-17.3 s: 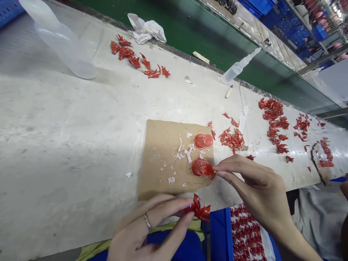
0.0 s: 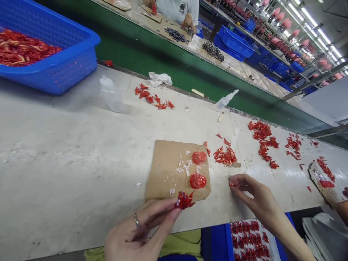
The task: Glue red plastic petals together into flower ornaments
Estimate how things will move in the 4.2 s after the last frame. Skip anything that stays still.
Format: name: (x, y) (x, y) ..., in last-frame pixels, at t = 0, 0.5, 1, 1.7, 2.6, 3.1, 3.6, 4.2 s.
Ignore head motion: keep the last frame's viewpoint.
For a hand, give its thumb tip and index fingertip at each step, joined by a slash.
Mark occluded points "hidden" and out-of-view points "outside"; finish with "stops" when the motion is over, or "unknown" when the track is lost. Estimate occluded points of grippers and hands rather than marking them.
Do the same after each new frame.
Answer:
red plastic flower ornament: hidden hidden hidden (181, 193) (183, 194) (204, 203) stops
small red plastic petal: (231, 184) (222, 180) (207, 187) (204, 186) (231, 192) (211, 205) hidden hidden
right hand: (230, 185)/(230, 183) (223, 180)/(221, 179) (209, 182)/(205, 182) (209, 185)/(203, 184) (231, 184)/(228, 188) (213, 206)/(208, 209) (209, 203)/(204, 206) (208, 203)/(204, 205)

